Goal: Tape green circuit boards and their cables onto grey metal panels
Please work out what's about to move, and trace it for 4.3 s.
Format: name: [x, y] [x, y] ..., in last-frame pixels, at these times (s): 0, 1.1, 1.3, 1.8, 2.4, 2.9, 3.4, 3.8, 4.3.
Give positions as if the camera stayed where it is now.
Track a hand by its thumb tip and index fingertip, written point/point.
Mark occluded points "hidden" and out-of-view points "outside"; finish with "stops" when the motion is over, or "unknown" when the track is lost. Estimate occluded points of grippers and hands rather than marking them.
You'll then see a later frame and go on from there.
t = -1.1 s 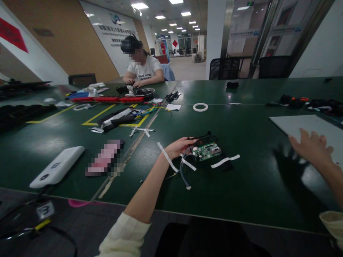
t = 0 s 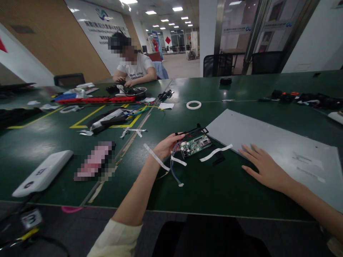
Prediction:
green circuit board on black bracket with cables: [195, 146] [196, 151] [198, 154] [216, 148] [226, 141] [221, 146] [217, 148] [217, 147] [215, 146]
grey metal panel: [279, 153] [230, 153] [220, 154] stops
white tape strip: [156, 158] [155, 158] [157, 158] [168, 147] [169, 153] [162, 151] [165, 153] [166, 153] [169, 158]
white tape strip: [217, 151] [217, 163] [219, 166] [234, 165] [241, 159] [238, 165] [234, 165] [233, 162] [231, 161]
white tape strip: [179, 161] [176, 165] [177, 165] [193, 150] [206, 141] [199, 146] [198, 149] [198, 148] [197, 141]
left hand: [185, 137]/[186, 134] [186, 140]/[189, 135] [188, 140]/[190, 137] [200, 129]/[204, 131] [198, 134]/[203, 136] [190, 127]/[198, 132] [196, 143]/[199, 138] [195, 143]/[198, 138] [196, 138]/[199, 133]
right hand: [245, 168]/[240, 151] [228, 171]/[216, 169] [228, 146]/[220, 144] [221, 138]/[220, 128] [232, 133]/[230, 126] [226, 137]/[224, 127] [223, 139]/[222, 130] stops

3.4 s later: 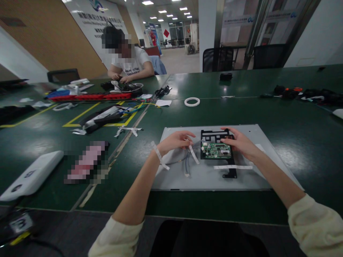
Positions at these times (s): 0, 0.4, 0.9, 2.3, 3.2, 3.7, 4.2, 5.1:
white tape strip: [159, 156] [161, 156] [164, 161] [181, 171] [187, 179] [194, 180] [191, 176] [199, 184]
white tape strip: [233, 167] [233, 164] [231, 162] [227, 163] [231, 162] stops
white tape strip: [193, 154] [194, 153] [192, 146] stops
left hand: [194, 144]/[196, 138] [192, 144]/[195, 139] [193, 139]/[197, 133] [218, 159]/[226, 160] [225, 162]/[223, 169] [225, 163]/[224, 168] [225, 161]/[223, 166] [224, 164]/[214, 166]
right hand: [222, 140]/[221, 129] [221, 139]/[221, 128] [220, 138]/[219, 129] [236, 164]/[235, 163] [237, 162]/[236, 164] [239, 160]/[240, 165] [239, 162]/[240, 166] [239, 162]/[253, 169]

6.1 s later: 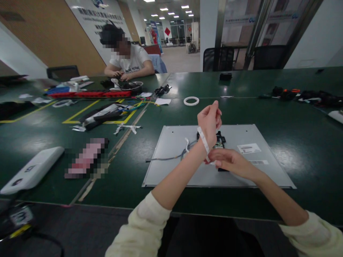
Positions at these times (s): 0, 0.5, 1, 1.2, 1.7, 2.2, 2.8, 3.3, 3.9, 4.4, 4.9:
white tape strip: [204, 141] [225, 125] [221, 130] [221, 134] [222, 137] stops
left hand: [216, 100]/[218, 115] [201, 106]/[201, 118] [209, 123]/[213, 122] [213, 125]/[216, 125] [216, 129]/[213, 138] [217, 132]/[214, 137] [217, 134]/[215, 136] [215, 135]/[216, 134] [214, 134]/[215, 134] [213, 131]/[215, 125] [203, 125]/[204, 117]
right hand: [214, 163]/[207, 158] [231, 143]/[231, 145] [229, 138]/[229, 140] [228, 140]/[227, 141] [227, 141]/[226, 144] [228, 144]/[227, 146] [227, 146]/[228, 143] [232, 149]/[232, 146] [228, 149]/[232, 149] [228, 148]/[234, 151] [232, 143]/[235, 150]

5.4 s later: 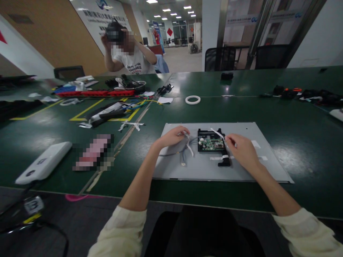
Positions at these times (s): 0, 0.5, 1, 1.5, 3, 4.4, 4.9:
white tape strip: [190, 147] [188, 145] [187, 146] [185, 144] [194, 142] stops
left hand: [183, 138]/[190, 134] [185, 137]/[187, 137] [183, 139]/[185, 139] [178, 137]/[179, 136] [193, 144]/[195, 142] [193, 142]/[198, 139] [194, 142]/[197, 142]
right hand: [227, 139]/[227, 144] [222, 142]/[220, 143] [193, 154]/[196, 152] [194, 151]/[195, 154] [202, 144]/[200, 144] stops

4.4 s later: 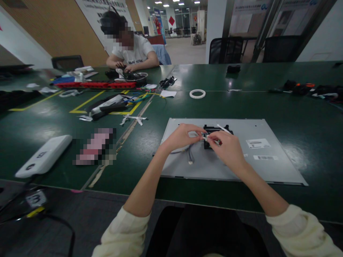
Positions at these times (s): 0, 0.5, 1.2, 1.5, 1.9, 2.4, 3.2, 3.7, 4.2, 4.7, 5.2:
white tape strip: [204, 138] [204, 138] [203, 136] [203, 136] [203, 136] [202, 135] [198, 138] [194, 140] stops
left hand: [201, 138]/[207, 135] [203, 139]/[206, 139] [201, 135]/[201, 136] [199, 135]/[200, 136] [198, 135]/[198, 137] [197, 132]/[198, 134] [194, 133]/[196, 134] [192, 134]/[194, 135] [193, 134]/[197, 131] [189, 131]/[192, 123] [184, 125]/[186, 117]
right hand: [211, 140]/[208, 140] [211, 140]/[208, 141] [210, 141]/[206, 127] [210, 141]/[202, 134] [211, 140]/[206, 131] [212, 140]/[207, 131] [205, 145]/[200, 144] [200, 150]/[195, 149] [199, 153]/[194, 151] [198, 160]/[196, 161] [196, 162]/[191, 156]

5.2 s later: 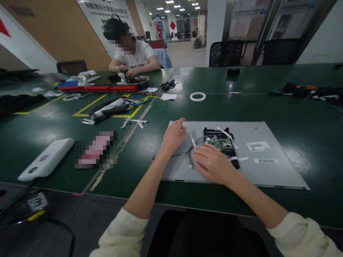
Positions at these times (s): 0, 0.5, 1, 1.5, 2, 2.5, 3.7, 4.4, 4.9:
grey metal panel: [224, 153] [224, 154] [236, 146] [240, 144] [240, 144] [240, 144] [241, 144] [285, 146] [306, 143]
white tape strip: [193, 142] [212, 128] stops
left hand: [185, 128]/[186, 121] [179, 124]/[179, 116] [177, 124]/[177, 118] [180, 126]/[181, 121] [181, 127]/[182, 122] [182, 127]/[182, 122] [183, 128]/[183, 123] [183, 128]/[184, 124] [185, 129]/[185, 125]
right hand: [196, 165]/[191, 160] [191, 181]/[184, 161] [195, 155]/[196, 139] [224, 136]/[221, 129] [255, 149]/[257, 143] [259, 149]/[257, 147] [254, 173]/[254, 145] [289, 171]/[299, 153] [303, 159]/[320, 158]

